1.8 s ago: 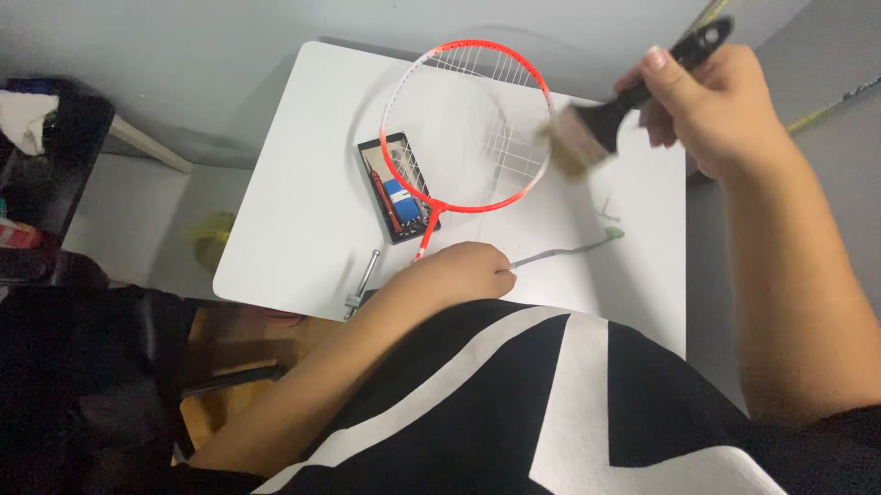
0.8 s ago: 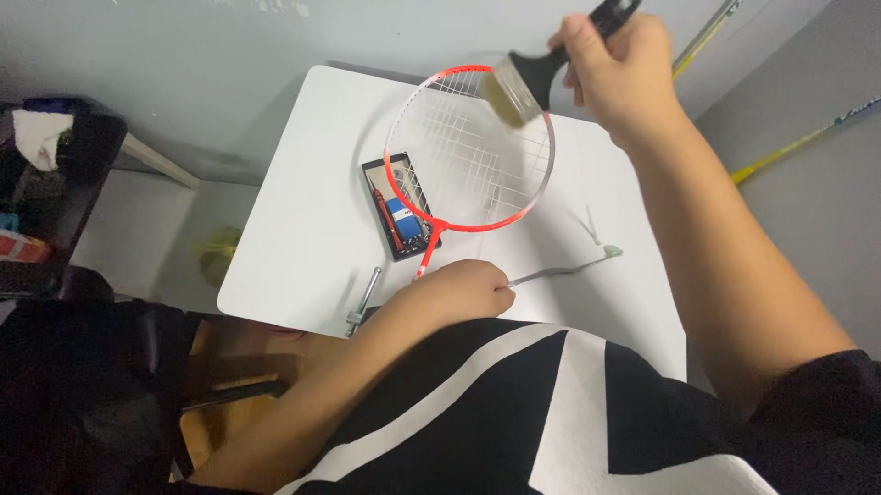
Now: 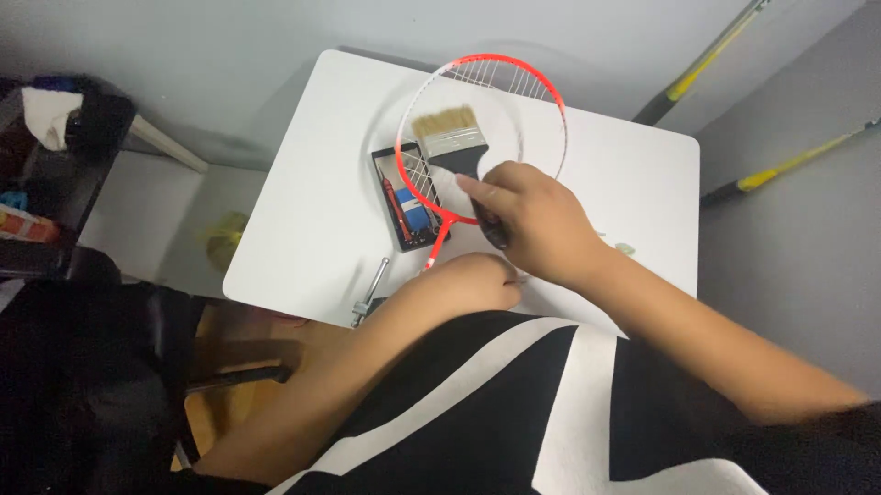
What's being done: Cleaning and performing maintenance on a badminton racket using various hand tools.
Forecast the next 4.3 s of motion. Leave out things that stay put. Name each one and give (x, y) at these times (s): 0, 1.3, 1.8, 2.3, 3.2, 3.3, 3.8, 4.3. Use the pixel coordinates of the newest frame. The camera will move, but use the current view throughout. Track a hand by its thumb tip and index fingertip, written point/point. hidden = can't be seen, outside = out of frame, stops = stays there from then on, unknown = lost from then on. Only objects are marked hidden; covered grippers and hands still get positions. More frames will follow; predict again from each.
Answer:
thin piece of white string: hidden hidden hidden (537, 246) hidden hidden hidden (590, 181)
left hand: (513, 291)/(508, 290) (516, 286)/(502, 290) (524, 282)/(508, 293) (514, 279)/(525, 253) (606, 214)/(597, 211) (601, 207)/(591, 206) (603, 208)/(591, 211) (554, 172)/(542, 173)
right hand: (503, 216)/(464, 179) (571, 267)/(575, 218) (595, 227)/(601, 185) (580, 243)/(572, 209) (583, 255)/(576, 218) (585, 254)/(580, 218) (583, 255)/(577, 215) (600, 231)/(589, 198)

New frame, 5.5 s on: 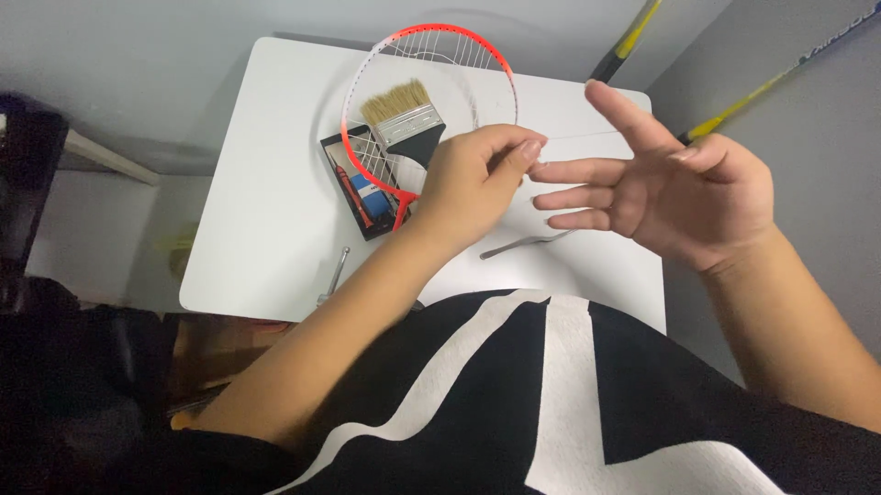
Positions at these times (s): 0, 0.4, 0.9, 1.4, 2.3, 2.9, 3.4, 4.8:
gray toothbrush with green head: (537, 239) (537, 239) (537, 239) (537, 239) (537, 239) (508, 229) (499, 229) (506, 277)
thin piece of white string: (578, 136) (548, 166) hidden hidden hidden hidden hidden hidden
left hand: (535, 148)/(540, 144) (532, 154)/(525, 153) (515, 146)/(537, 123) (556, 146)/(583, 134) (566, 117)/(575, 102) (319, 175)/(305, 153) (360, 201)/(344, 178) (325, 144)/(314, 119)
right hand: (683, 164)/(586, 91) (692, 146)/(597, 87) (775, 70)/(669, 67) (677, 121)/(619, 142) (574, 224)/(570, 218) (512, 247)/(513, 220) (519, 244)/(510, 203) (513, 196)/(496, 173)

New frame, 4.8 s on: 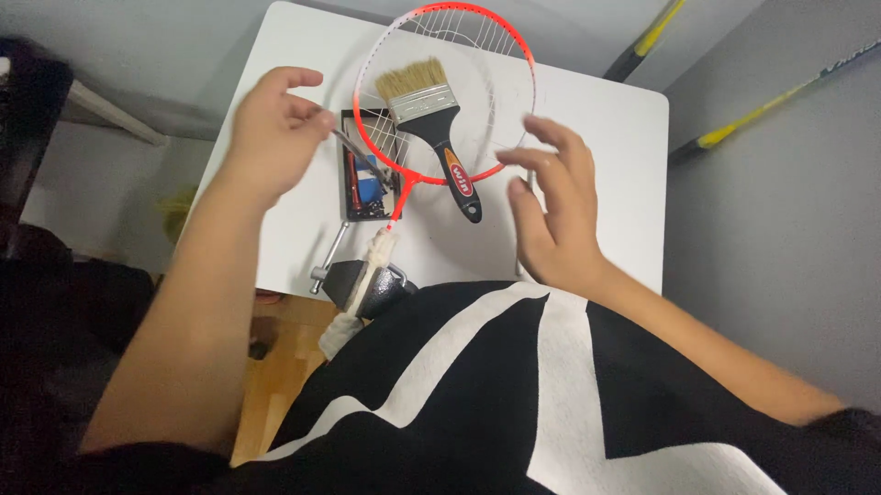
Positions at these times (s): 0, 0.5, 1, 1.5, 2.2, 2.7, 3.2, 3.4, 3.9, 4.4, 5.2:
metal nail clipper: (358, 151) (414, 161) (434, 191) (432, 188) (416, 169) (424, 187) (421, 190) (421, 183) (417, 191) (322, 133) hidden
left hand: (329, 117)/(320, 90) (384, 143)/(386, 129) (403, 193)/(405, 185) (398, 193)/(400, 170) (400, 188)/(405, 169) (399, 188)/(401, 166) (399, 191)/(407, 170) (403, 194)/(409, 171) (419, 201)/(421, 184) (330, 171)/(336, 183) (396, 103)/(388, 73)
right hand: (519, 185)/(504, 161) (440, 179)/(439, 162) (460, 187)/(464, 189) (467, 200)/(456, 190) (431, 145)/(439, 147) (463, 189)/(445, 181) (455, 196)/(435, 185) (449, 176)/(437, 172) (463, 180)/(430, 167) (470, 111)/(451, 27) (495, 202)/(430, 101)

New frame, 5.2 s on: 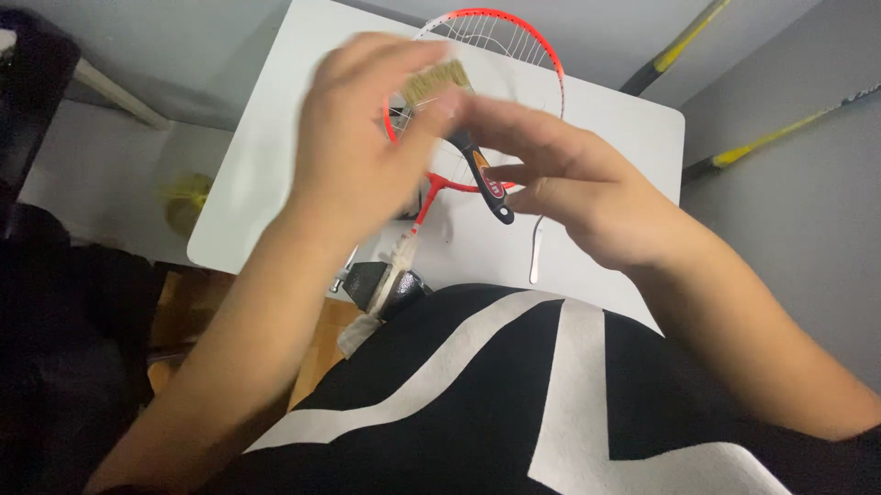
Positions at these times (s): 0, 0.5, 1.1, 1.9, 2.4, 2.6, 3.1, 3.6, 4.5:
red-handled awl: (364, 158) (364, 158) (364, 158) (364, 158) (364, 158) (364, 158) (394, 134) hidden (518, 31)
left hand: (444, 97)/(437, 67) (557, 179)/(569, 131) (564, 154)/(555, 112) (378, 169)/(356, 127) (384, 202)/(361, 176) (387, 198)/(361, 164) (367, 179)/(361, 172) (388, 96)/(377, 106) (471, 136)/(438, 91)
right hand: (530, 202)/(474, 98) (540, 227)/(511, 224) (701, 35)/(549, 25) (718, 38)/(581, 93) (608, 110)/(515, 160) (592, 119)/(510, 166) (559, 144)/(491, 196) (466, 186)/(454, 128) (484, 59)/(488, 69)

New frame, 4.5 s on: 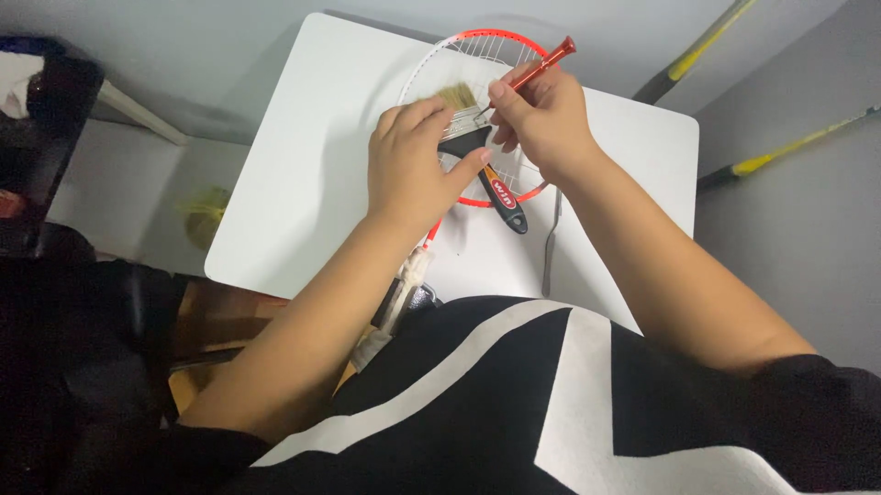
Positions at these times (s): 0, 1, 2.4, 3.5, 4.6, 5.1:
paintbrush with black handle: (468, 144) (470, 146) (474, 145) (501, 181) (509, 200) (506, 198)
red-handled awl: (531, 73) (524, 72) (532, 95) (607, 185) (640, 198) (634, 204)
left hand: (483, 157)/(451, 113) (485, 157)/(452, 118) (488, 163)/(430, 96) (523, 193)/(521, 196) (527, 220)/(501, 209) (523, 224)/(500, 210)
right hand: (495, 83)/(500, 92) (481, 87)/(492, 88) (483, 90)/(509, 80) (571, 163)/(555, 163) (590, 181)/(562, 196) (586, 183)/(562, 193)

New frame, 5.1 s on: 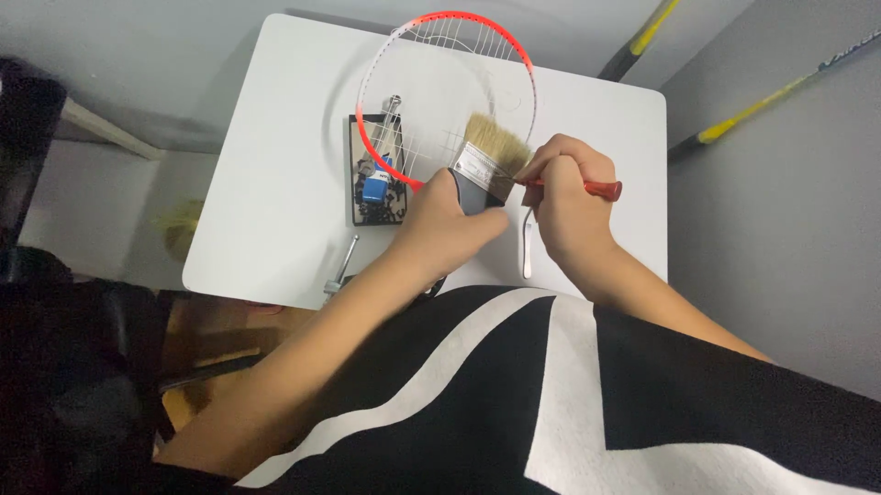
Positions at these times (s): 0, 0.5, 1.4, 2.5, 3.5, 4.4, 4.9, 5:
paintbrush with black handle: (472, 190) (473, 188) (468, 188) (471, 230) stops
red-handled awl: (571, 186) (570, 195) (579, 203) (623, 214) (617, 120) (567, 160) stops
left hand: (493, 214)/(470, 202) (472, 193)/(469, 194) (470, 195)/(467, 195) (470, 249)/(456, 189) (487, 205)/(492, 179) (488, 209)/(489, 161) (488, 209)/(484, 148) (488, 208)/(482, 147)
right hand: (552, 167)/(528, 180) (549, 173)/(523, 188) (565, 184)/(539, 199) (637, 171)/(598, 175) (596, 105)/(581, 122) (563, 136)/(541, 144) (590, 135)/(573, 162) (598, 149)/(584, 167)

